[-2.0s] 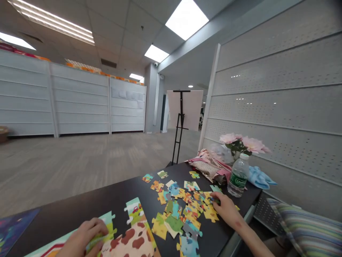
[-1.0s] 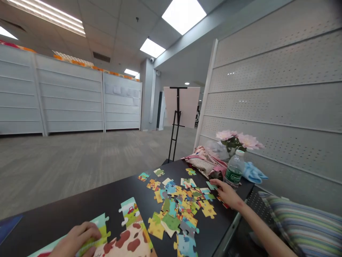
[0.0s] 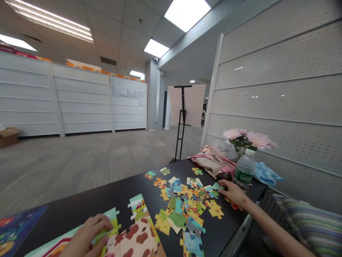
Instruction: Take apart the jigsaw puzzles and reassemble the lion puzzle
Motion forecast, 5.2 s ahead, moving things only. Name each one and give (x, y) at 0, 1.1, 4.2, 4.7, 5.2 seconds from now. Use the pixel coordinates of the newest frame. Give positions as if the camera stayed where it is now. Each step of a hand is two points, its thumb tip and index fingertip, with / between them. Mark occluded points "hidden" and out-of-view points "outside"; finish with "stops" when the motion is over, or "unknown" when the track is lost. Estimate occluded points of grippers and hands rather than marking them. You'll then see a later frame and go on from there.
mint green sky puzzle piece: (217, 187) (123, 217) (128, 207) stops
right hand: (222, 190)/(218, 184) (128, 217)/(128, 211) (197, 178)/(196, 176) (198, 181)/(197, 177) (199, 168)/(198, 171)

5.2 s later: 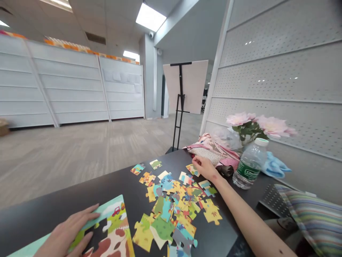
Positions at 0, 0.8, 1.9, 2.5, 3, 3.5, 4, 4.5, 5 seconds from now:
farm jigsaw puzzle with cow and barn: (91, 246) (91, 246) (91, 246) (91, 246) (91, 246) (91, 246) (91, 246) (77, 241) (32, 255)
green farm puzzle piece: (211, 191) (204, 188) (191, 192) (180, 185) (81, 223) (76, 235) (73, 239) hidden hidden
right hand: (193, 161)/(192, 164) (197, 187)/(197, 184) (192, 208)/(189, 202) (177, 201)/(173, 190) (90, 229)/(93, 229) (93, 226)/(97, 226) (89, 231)/(85, 226) (92, 243)/(98, 222) outside

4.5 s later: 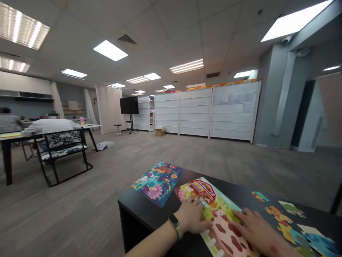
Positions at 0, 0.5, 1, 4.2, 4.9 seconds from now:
farm jigsaw puzzle with cow and barn: (211, 214) (194, 200) (186, 196) stops
left hand: (215, 227)/(206, 213) (190, 194)/(190, 185) (177, 190)/(174, 181) outside (289, 227)/(279, 208)
right hand: (233, 221)/(231, 214) (197, 218)/(203, 205) (191, 189)/(196, 179) outside outside

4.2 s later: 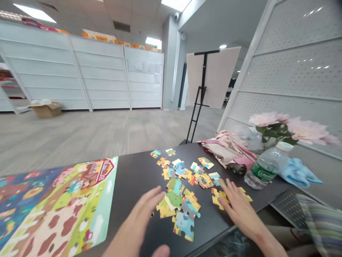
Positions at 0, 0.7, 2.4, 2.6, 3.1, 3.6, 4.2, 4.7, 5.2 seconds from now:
teal puzzle piece with reeds: (156, 153) (155, 152) (132, 221) (131, 226) (125, 222) (122, 218) (121, 225) (119, 237) (119, 237)
teal and green puzzle piece: (175, 188) (175, 188) (175, 188) (160, 187) (148, 204) (137, 214) (137, 216) (138, 228) (138, 228)
gray hippo puzzle piece: hidden hidden hidden hidden (159, 176) (159, 176) (159, 176) (156, 178) (153, 180)
left hand: (178, 245)/(172, 194) (165, 169)/(162, 156) (129, 240)/(139, 210) (132, 247)/(141, 214) (128, 241)/(133, 208) (125, 236)/(130, 204) (127, 244)/(136, 214) (122, 229)/(131, 204) (126, 224)/(132, 203)
right hand: (216, 195)/(218, 179) (193, 178)/(195, 165) (176, 208)/(175, 191) (162, 193)/(165, 179) (160, 204)/(153, 184) (148, 221)/(139, 206) (157, 216)/(151, 199) (159, 182)/(157, 169) (156, 184)/(157, 176)

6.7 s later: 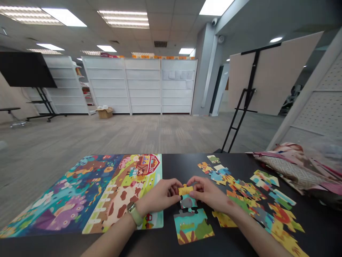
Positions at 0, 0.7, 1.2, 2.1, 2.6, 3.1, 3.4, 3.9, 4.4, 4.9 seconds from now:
gray hippo puzzle piece: (186, 196) (195, 205) (194, 215) stops
light blue puzzle piece: (216, 176) (216, 176) (218, 178) (210, 192) stops
orange patterned puzzle piece: (205, 167) (205, 167) (205, 167) (205, 171) (189, 189) (186, 192) (188, 192) (188, 194) (184, 192) (183, 190)
left hand: (182, 200)/(184, 191) (184, 227)/(191, 199) (182, 225)/(191, 215) (182, 230)/(190, 212) (176, 193)/(185, 181) (178, 198)/(181, 194) (184, 200)/(186, 191) (181, 194)/(188, 194) (176, 192)/(182, 190) (175, 190)/(180, 189)
right hand: (188, 193)/(189, 188) (196, 207)/(195, 196) (223, 184)/(216, 171) (207, 175)/(205, 174) (201, 187)/(189, 178) (205, 188)/(199, 185) (198, 199)/(191, 190) (197, 198)/(193, 193) (194, 195)/(185, 186) (194, 186)/(187, 186)

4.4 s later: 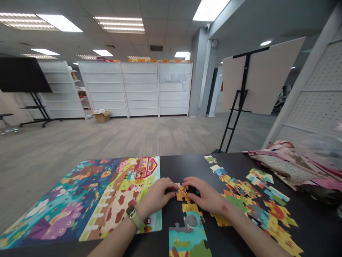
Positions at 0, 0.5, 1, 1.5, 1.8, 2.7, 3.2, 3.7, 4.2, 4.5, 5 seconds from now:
orange patterned puzzle piece: (182, 193) (181, 191) (180, 196) (181, 190) (190, 195) (184, 194) stops
red and yellow puzzle piece: hidden hidden hidden hidden hidden hidden hidden (261, 182) (247, 183) (197, 192) (194, 192)
left hand: (174, 193)/(180, 191) (172, 192)/(178, 190) (170, 198)/(177, 194) (173, 192)/(178, 192) (180, 196)/(185, 196) (184, 214)/(184, 201) (185, 210)/(186, 201) (187, 211)/(186, 201) (184, 214)/(182, 203) (182, 221)/(179, 205) (182, 221)/(181, 203)
right hand: (191, 195)/(182, 187) (191, 187)/(184, 186) (190, 195)/(183, 191) (190, 193)/(183, 186) (194, 195)/(190, 188) (194, 190)/(190, 188) (245, 191)/(239, 179) (258, 183)/(256, 178) (242, 183)/(245, 182) (202, 187)/(206, 187) (195, 192)/(195, 186)

